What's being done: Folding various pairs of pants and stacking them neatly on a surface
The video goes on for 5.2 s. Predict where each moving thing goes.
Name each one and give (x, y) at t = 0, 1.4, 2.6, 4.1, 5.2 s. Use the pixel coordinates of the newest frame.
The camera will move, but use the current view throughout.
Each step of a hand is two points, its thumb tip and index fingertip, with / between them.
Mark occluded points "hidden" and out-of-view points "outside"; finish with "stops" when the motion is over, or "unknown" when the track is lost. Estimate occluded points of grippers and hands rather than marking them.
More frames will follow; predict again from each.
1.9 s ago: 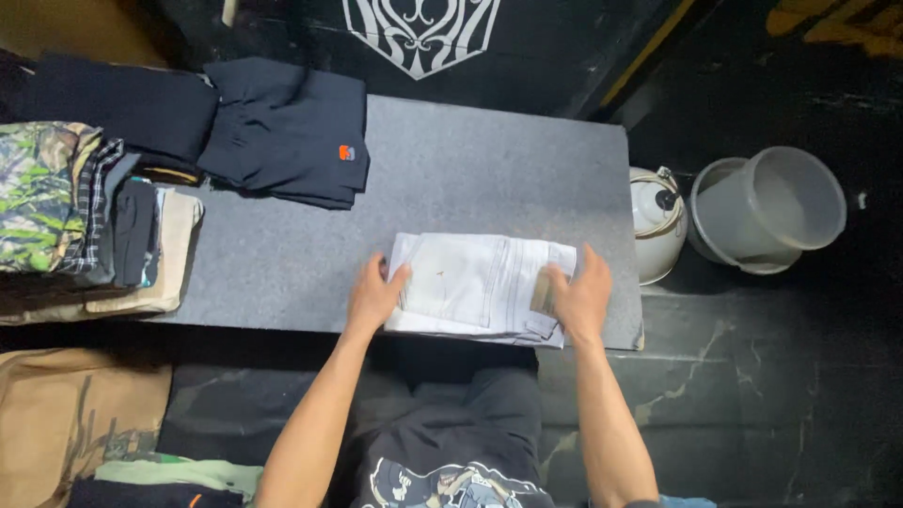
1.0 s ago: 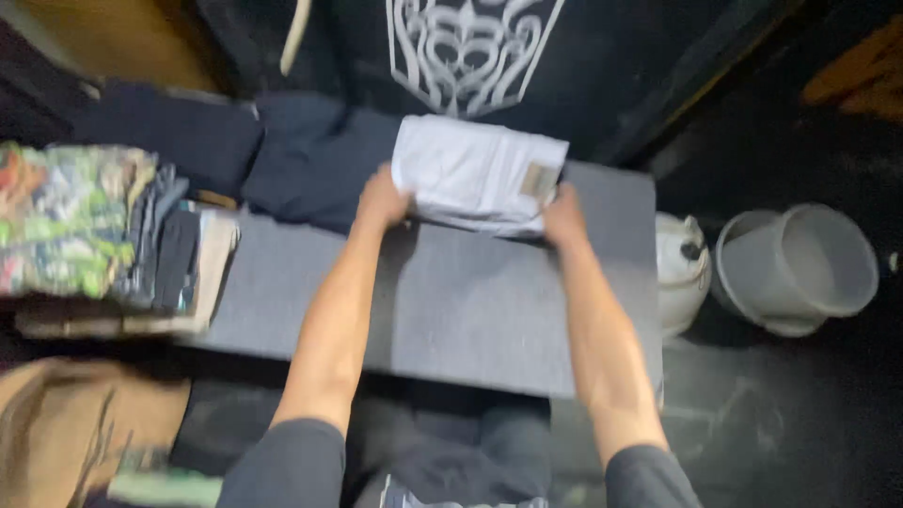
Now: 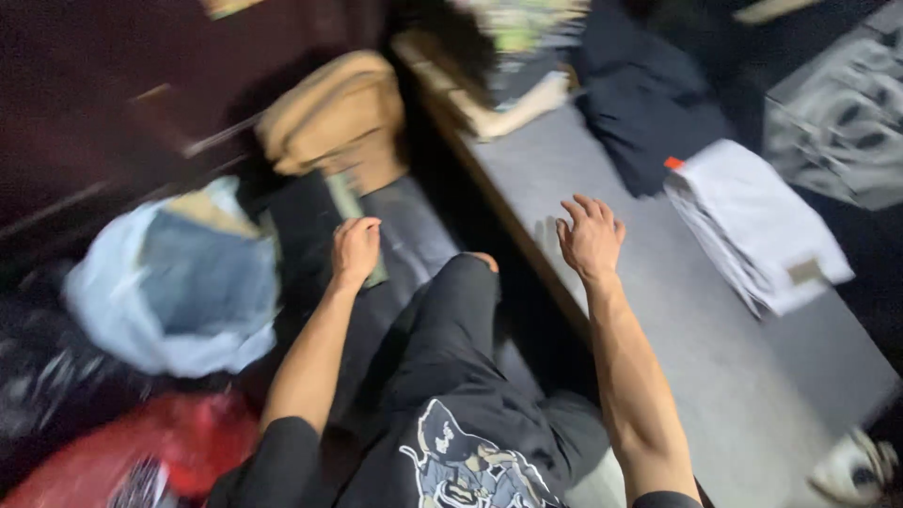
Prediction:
blue denim jeans: (205, 279) (137, 250) (664, 292) (666, 295) (688, 310)
left hand: (375, 226)/(376, 222) (170, 297)/(159, 283) (567, 221)/(553, 205) (571, 226)/(568, 221) (571, 217)/(567, 215)
right hand: (558, 224)/(564, 204) (310, 253)/(302, 231) (729, 420)/(759, 415) (722, 409)/(742, 413) (869, 503)/(891, 493)

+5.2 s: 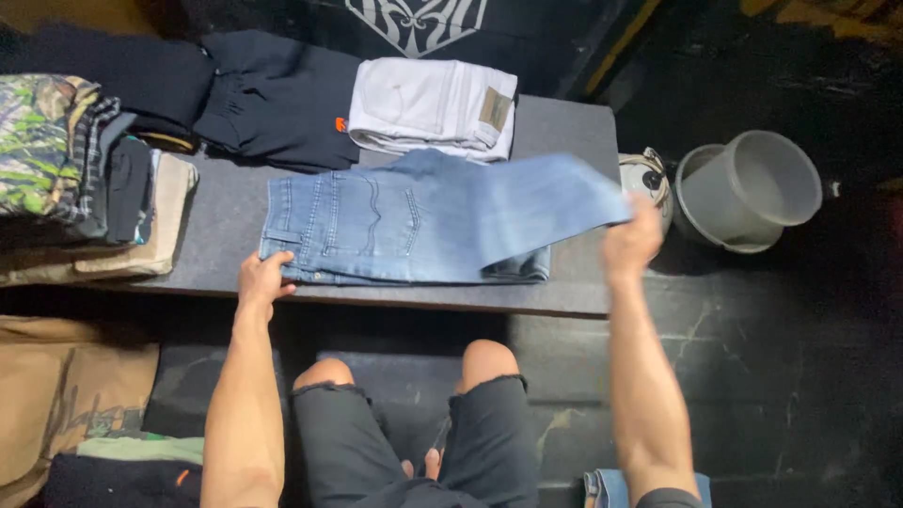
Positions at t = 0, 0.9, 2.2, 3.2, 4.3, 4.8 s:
blue denim jeans: (430, 223) (414, 239) (422, 234) (419, 239) (419, 239) (417, 245)
left hand: (289, 251)/(287, 250) (226, 250)/(183, 249) (181, 247)/(175, 246) (363, 252)/(340, 216) (362, 273)/(350, 244) (275, 268)/(275, 256)
right hand: (630, 214)/(631, 195) (674, 293)/(666, 290) (674, 278)/(682, 284) (506, 252)/(528, 220) (589, 249)/(608, 232) (519, 306)/(519, 289)

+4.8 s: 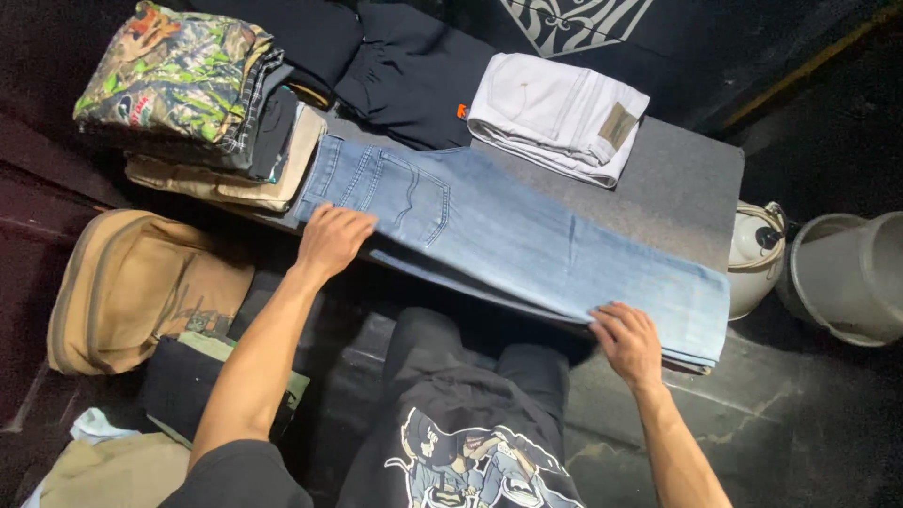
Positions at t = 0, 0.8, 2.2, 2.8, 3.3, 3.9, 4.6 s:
blue denim jeans: (508, 243) (512, 224) (506, 238) (501, 255) (486, 257) (478, 245) (492, 263)
left hand: (370, 232)/(372, 222) (425, 98)/(423, 91) (432, 170)/(433, 149) (407, 221)/(421, 215) (423, 211)/(422, 202) (465, 236)/(475, 205) (463, 235)/(472, 206)
right hand: (591, 328)/(596, 311) (660, 248)/(667, 245) (594, 240)/(609, 219) (575, 262)/(575, 254) (463, 266)/(470, 224) (690, 290)/(720, 276) (766, 351)/(779, 354)

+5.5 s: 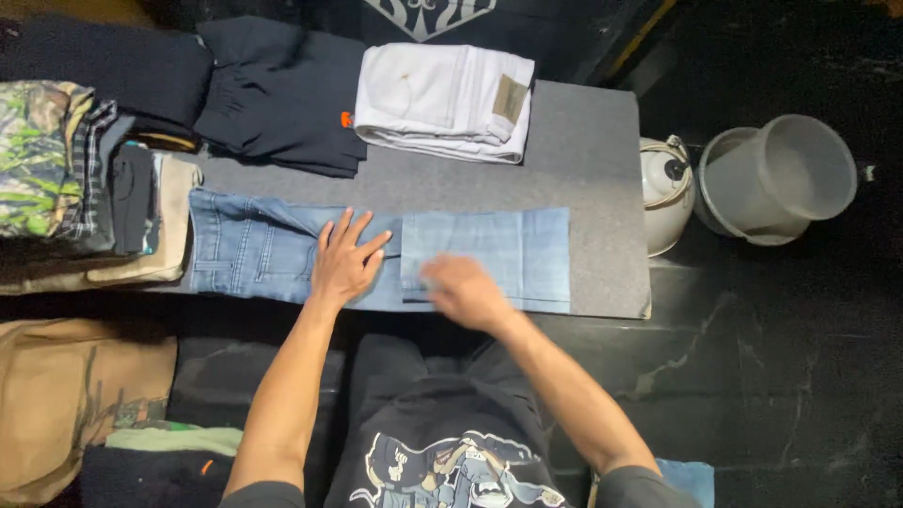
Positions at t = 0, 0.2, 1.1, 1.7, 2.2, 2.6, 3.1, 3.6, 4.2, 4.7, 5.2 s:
blue denim jeans: (388, 258) (390, 260) (390, 260) (376, 260) (452, 253) (473, 265) (489, 273) (479, 272) (488, 251) (467, 88) (458, 90)
left hand: (382, 253)/(388, 233) (381, 253)/(388, 235) (363, 249)/(363, 227) (225, 263)/(207, 264) (420, 282)/(403, 270) (526, 326)/(528, 300) (456, 223)/(449, 213) (439, 219)/(410, 207) (426, 230)/(400, 225) (410, 74)/(383, 76) (383, 106)/(359, 88)
right hand: (435, 294)/(425, 269) (439, 227)/(438, 202) (398, 255)/(394, 222) (389, 255)/(382, 232) (438, 247)/(435, 245) (528, 244)/(525, 235) (547, 240)/(576, 219) (532, 238)/(556, 212) (550, 226)/(559, 219) (519, 94)/(549, 73) (525, 122)/(558, 100)

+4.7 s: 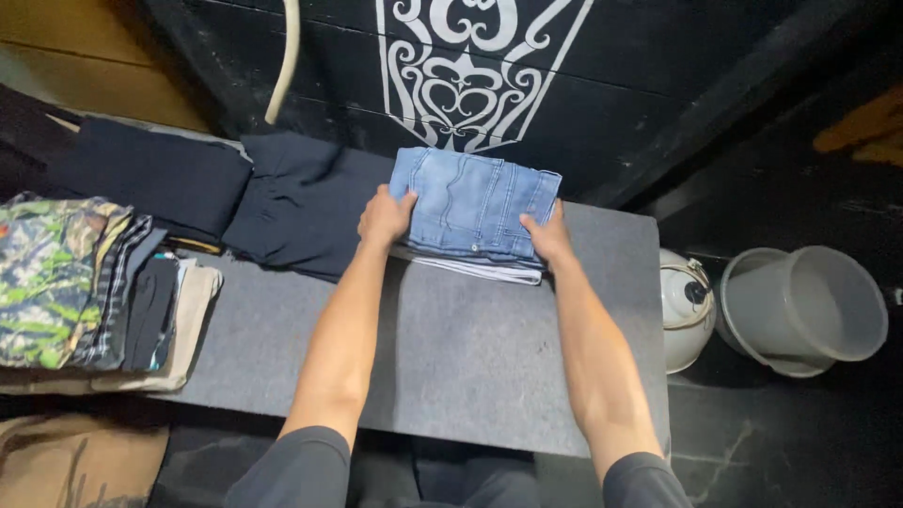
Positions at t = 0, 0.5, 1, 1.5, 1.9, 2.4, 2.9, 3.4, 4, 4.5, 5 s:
blue denim jeans: (473, 205) (461, 211) (432, 202) stops
khaki pants: outside outside outside outside outside outside outside outside outside (60, 484) (403, 350)
left hand: (415, 194)/(389, 191) (385, 228)/(363, 208) (345, 400)/(325, 361) (344, 398)/(326, 356) (331, 411)/(320, 372) (256, 432)/(250, 404) outside outside outside outside (195, 364)/(202, 351)
right hand: (524, 212)/(555, 192) (529, 242)/(563, 221) (485, 383)/(505, 352) (485, 386)/(506, 354) (484, 386)/(503, 354) (387, 363)/(392, 334) outside outside outside outside (607, 353)/(593, 314)

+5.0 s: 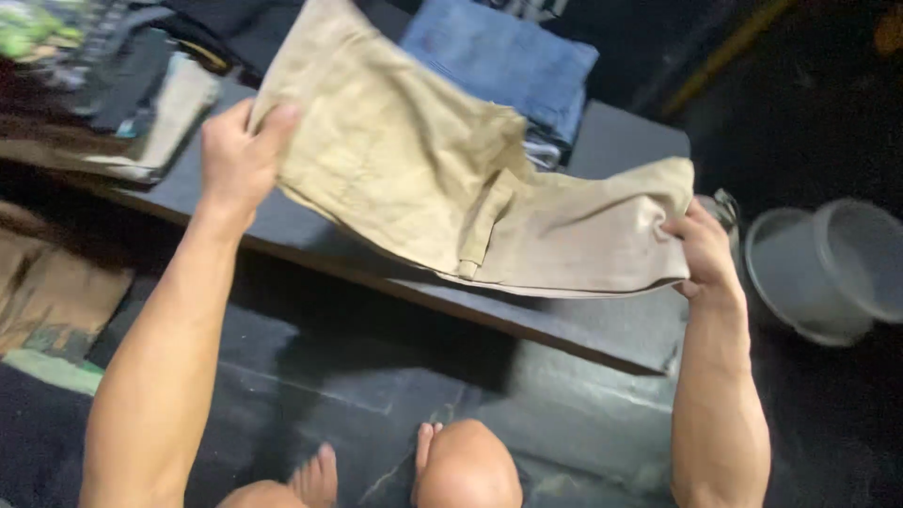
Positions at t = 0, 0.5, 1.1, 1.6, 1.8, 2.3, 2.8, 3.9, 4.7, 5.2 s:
khaki pants: (466, 190) (482, 221) (486, 223) (475, 216) (500, 223) (533, 245) (462, 218) (461, 231) (434, 220) (434, 220)
left hand: (297, 111)/(296, 117) (297, 157)/(284, 167) (525, 270)/(513, 222) (535, 250)/(553, 234) (399, 165)/(390, 136) (290, 152)/(261, 140) (251, 143)/(241, 153) (293, 235)/(297, 232) (324, 239)/(319, 231) (383, 235)/(384, 189)
right hand: (662, 227)/(654, 193) (676, 290)/(697, 263) (565, 267)/(586, 237) (630, 276)/(626, 265) (754, 310)/(752, 300) outside (757, 349)/(776, 342) (744, 353)/(747, 359) (734, 350)/(758, 354) (676, 302)/(696, 299)

